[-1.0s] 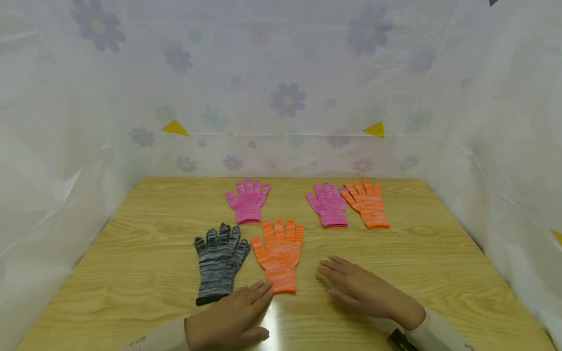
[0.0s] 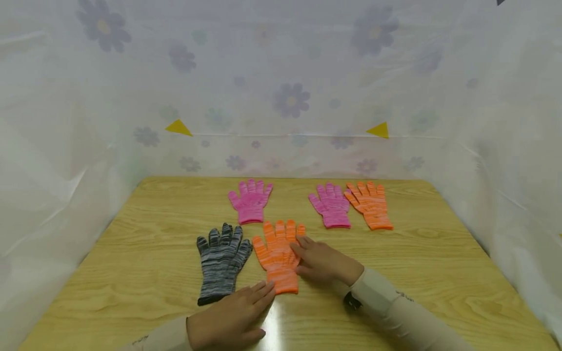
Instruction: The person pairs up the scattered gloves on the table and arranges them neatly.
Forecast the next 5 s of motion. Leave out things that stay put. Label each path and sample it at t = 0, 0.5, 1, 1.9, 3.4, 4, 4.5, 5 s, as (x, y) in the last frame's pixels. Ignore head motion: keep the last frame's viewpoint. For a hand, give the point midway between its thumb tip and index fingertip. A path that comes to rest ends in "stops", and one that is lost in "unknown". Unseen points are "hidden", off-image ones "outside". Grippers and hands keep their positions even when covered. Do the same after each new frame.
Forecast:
right hand: (295, 256) (299, 251) (273, 263) (282, 269) (289, 278) (321, 239) (363, 224) (372, 227)

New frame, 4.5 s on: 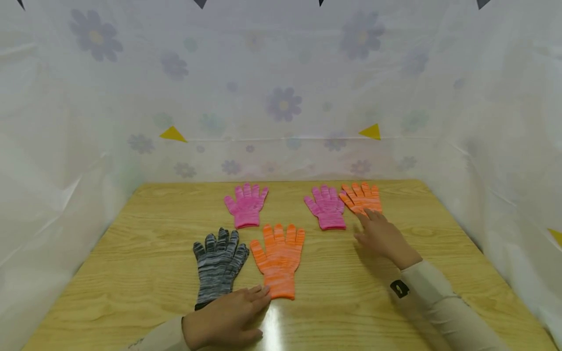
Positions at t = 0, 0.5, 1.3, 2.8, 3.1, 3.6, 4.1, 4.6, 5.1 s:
orange knit glove: (364, 203) (365, 204) (366, 203) (337, 238) (336, 247) (337, 243) (331, 265) (334, 249) (335, 253)
right hand: (358, 224) (367, 227) (373, 229) (350, 259) (343, 273) (357, 260) (334, 295) (339, 283) (338, 276)

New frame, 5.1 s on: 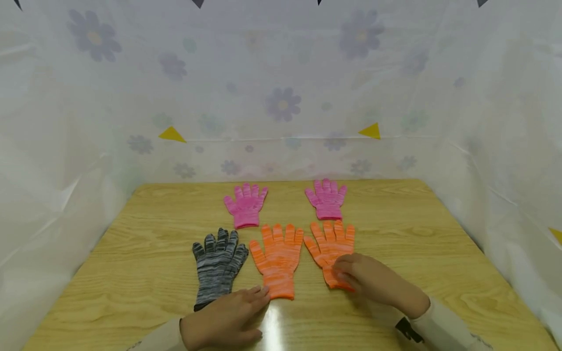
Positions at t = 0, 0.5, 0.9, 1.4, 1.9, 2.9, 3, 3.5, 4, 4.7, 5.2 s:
right hand: (337, 276) (328, 269) (326, 268) (323, 252) (317, 253) (320, 259) (321, 256) (334, 257) (332, 269) (342, 291) (345, 289)

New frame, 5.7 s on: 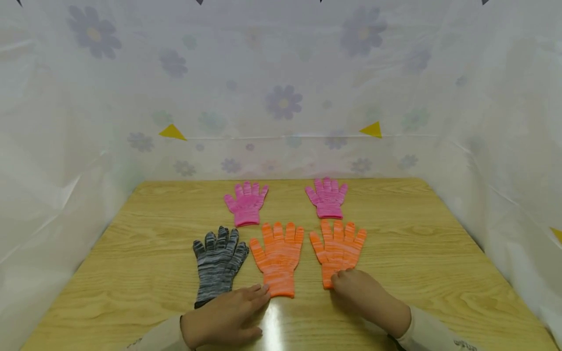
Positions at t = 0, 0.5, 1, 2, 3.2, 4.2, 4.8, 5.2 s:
orange knit glove: (339, 253) (340, 251) (340, 250) (287, 243) (281, 255) stops
left hand: (269, 312) (269, 313) (269, 312) (270, 313) (263, 310) (276, 294) (276, 313) (279, 314)
right hand: (346, 289) (346, 288) (345, 280) (300, 268) (290, 294) (294, 294) (300, 299) (302, 301)

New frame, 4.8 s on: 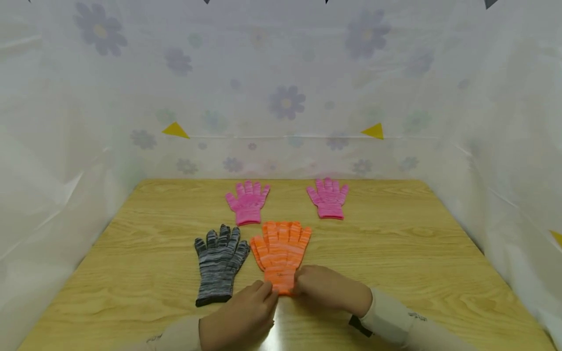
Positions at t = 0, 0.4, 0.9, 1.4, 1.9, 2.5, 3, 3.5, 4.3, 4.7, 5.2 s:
right hand: (301, 298) (303, 300) (276, 256) (258, 237) (255, 240) (252, 243) (254, 237) (262, 254) (263, 263) (266, 231) (277, 222)

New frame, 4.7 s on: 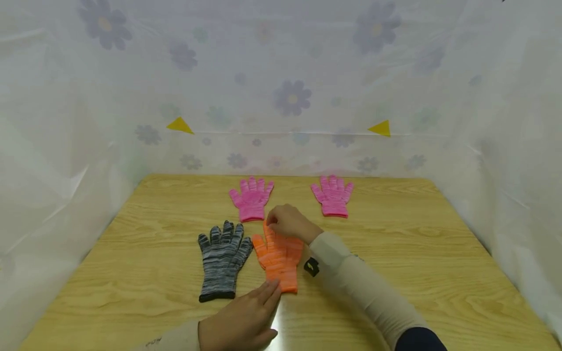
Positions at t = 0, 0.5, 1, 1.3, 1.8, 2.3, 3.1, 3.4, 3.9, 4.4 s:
right hand: (270, 228) (281, 219) (279, 220) (282, 216) (293, 221) (293, 219) (301, 224) (300, 220) (301, 221) (295, 242)

